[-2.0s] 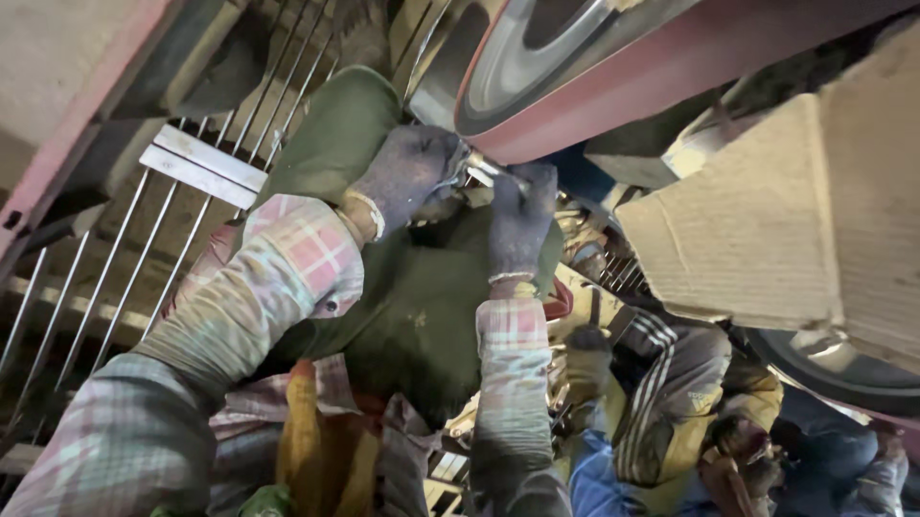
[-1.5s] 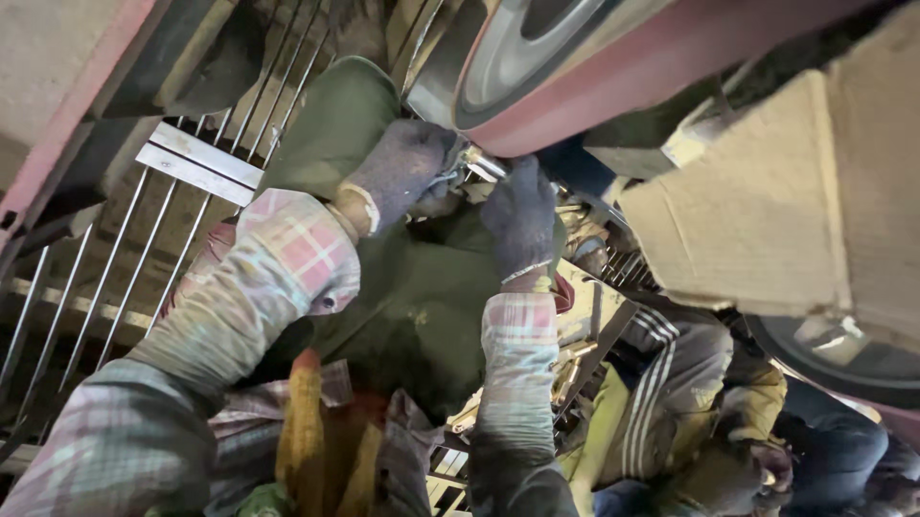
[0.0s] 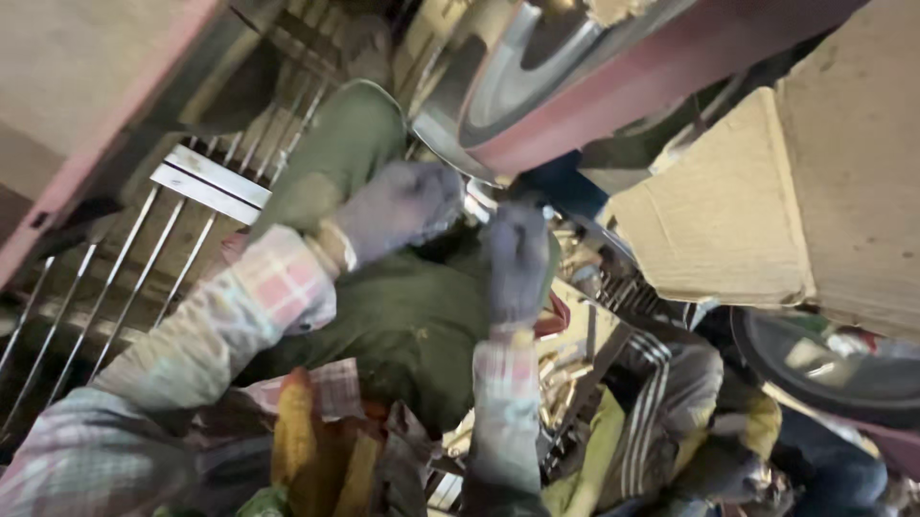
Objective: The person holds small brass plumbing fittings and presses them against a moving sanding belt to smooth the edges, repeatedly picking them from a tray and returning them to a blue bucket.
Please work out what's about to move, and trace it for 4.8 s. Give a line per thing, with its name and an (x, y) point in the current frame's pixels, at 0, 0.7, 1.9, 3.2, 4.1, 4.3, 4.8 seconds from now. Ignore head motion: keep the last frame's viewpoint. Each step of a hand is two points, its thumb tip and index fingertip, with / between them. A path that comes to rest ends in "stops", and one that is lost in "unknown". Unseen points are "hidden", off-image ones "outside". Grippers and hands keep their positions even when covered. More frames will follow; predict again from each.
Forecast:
steel holding rod: (484, 210) (450, 214) (406, 201) (535, 309) (523, 191) (529, 191) (534, 201)
small brass fitting: hidden hidden (354, 170) (513, 294) (499, 175) (506, 178) (507, 185)
small blue-grey rag: hidden hidden hidden (508, 296) (475, 190) (483, 194) (479, 199)
left hand: (457, 186)/(462, 203) outside (290, 149)/(300, 117) (513, 265)/(521, 265) (485, 169)/(496, 184) (488, 168)/(490, 190) (493, 171)/(507, 179)
right hand: (502, 223)/(502, 215) (452, 230)/(458, 213) (413, 212)/(410, 190) (528, 316)/(546, 304) (522, 194)/(531, 182) (527, 198)/(538, 179) (527, 210)/(549, 198)

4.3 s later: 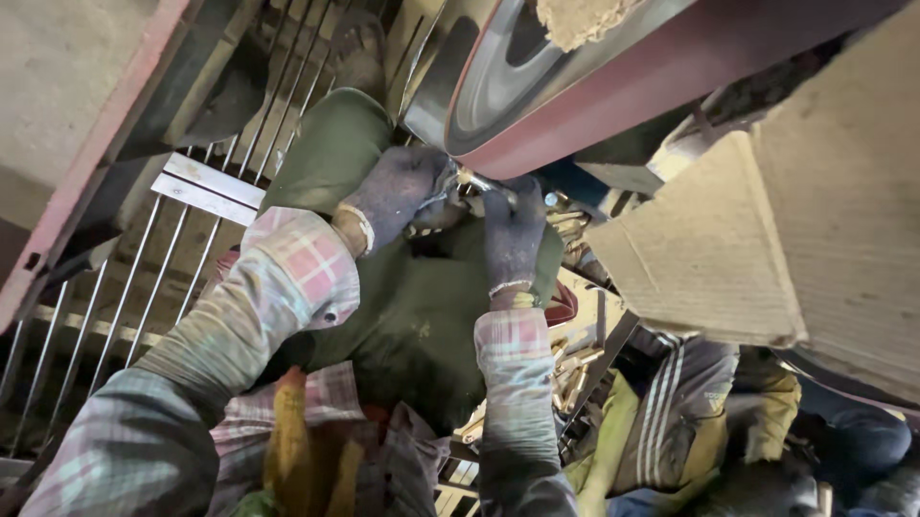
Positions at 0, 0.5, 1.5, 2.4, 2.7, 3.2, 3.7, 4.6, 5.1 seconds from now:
left hand: (443, 165)/(450, 189) (447, 168)/(463, 175) (446, 160)/(451, 185) (450, 158)/(459, 186) (443, 154)/(454, 173) (434, 154)/(446, 180) (439, 164)/(455, 171) stops
right hand: (492, 193)/(501, 173) (488, 207)/(510, 192) (494, 182)/(499, 161) (495, 195)/(509, 190) (498, 185)/(505, 184) (514, 164)/(495, 169) (480, 197)/(508, 186) (494, 200)/(494, 182) (487, 195)/(508, 191)

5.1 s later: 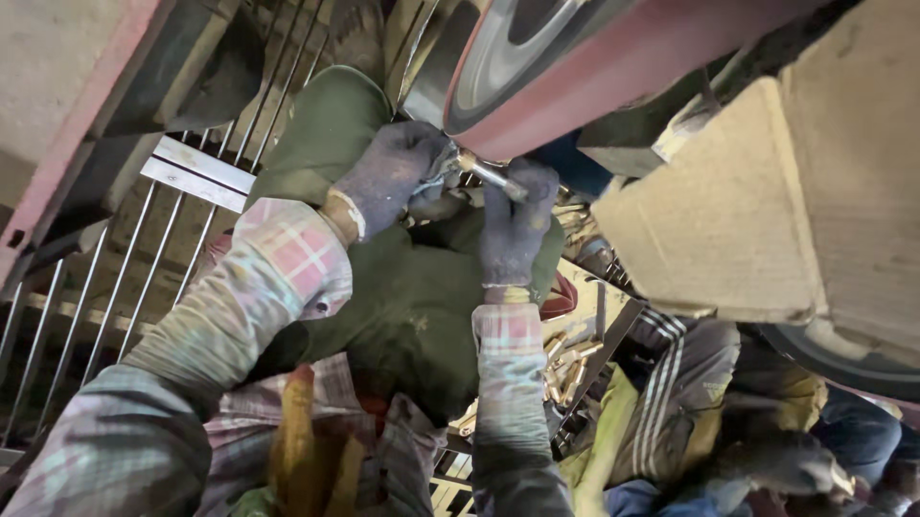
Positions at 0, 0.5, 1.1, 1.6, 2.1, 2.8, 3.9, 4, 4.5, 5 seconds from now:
steel holding rod: (499, 180) (495, 175) (494, 178) (485, 168) (485, 203) (443, 183) (454, 231) (457, 233) (442, 223) (456, 242)
small brass fitting: (467, 161) (465, 164) (467, 162) (466, 159) (466, 190) (434, 177) hidden hidden hidden hidden
small blue-grey rag: (438, 177) (436, 175) (437, 175) (435, 173) (435, 203) (454, 233) outside outside (98, 94) (81, 98)
left hand: (445, 145)/(456, 161) (444, 138)/(456, 153) (444, 142)/(454, 167) (442, 134)/(456, 154) (430, 175)/(453, 175) (434, 188)/(435, 185) outside outside (99, 86)/(87, 98) (162, 26)/(135, 29)
right hand: (489, 180)/(511, 177) (505, 178)/(514, 164) (484, 191)/(507, 180) (513, 162)/(510, 160) (475, 214)/(501, 217) (461, 208)/(473, 178) (434, 244)/(455, 225) (439, 246)/(458, 227) (424, 237)/(441, 229) (426, 250)/(439, 229)

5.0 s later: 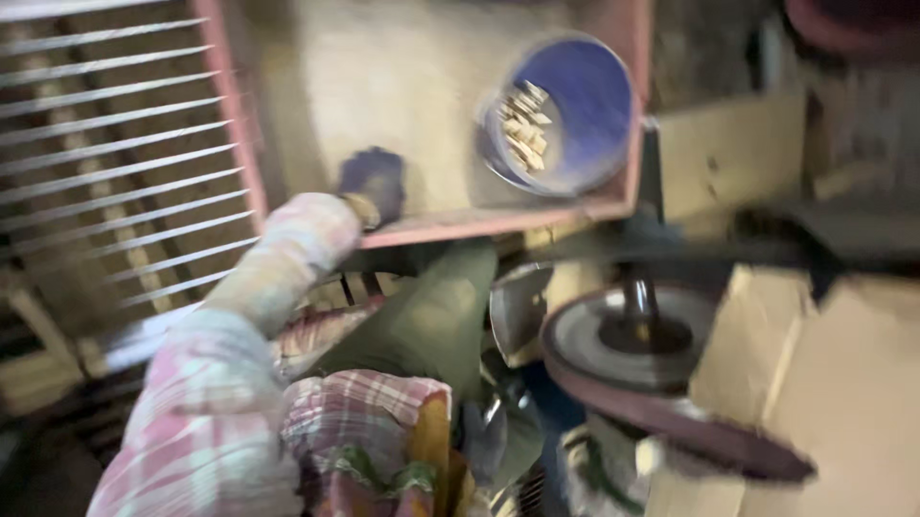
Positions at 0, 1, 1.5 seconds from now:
blue plastic bucket: (558, 115) (479, 86) (485, 162)
left hand: (406, 193)/(386, 182) (452, 120)/(412, 119) (391, 163)/(365, 132)
right hand: (466, 404)/(481, 392) (465, 401)/(473, 396) (457, 416)/(462, 412)

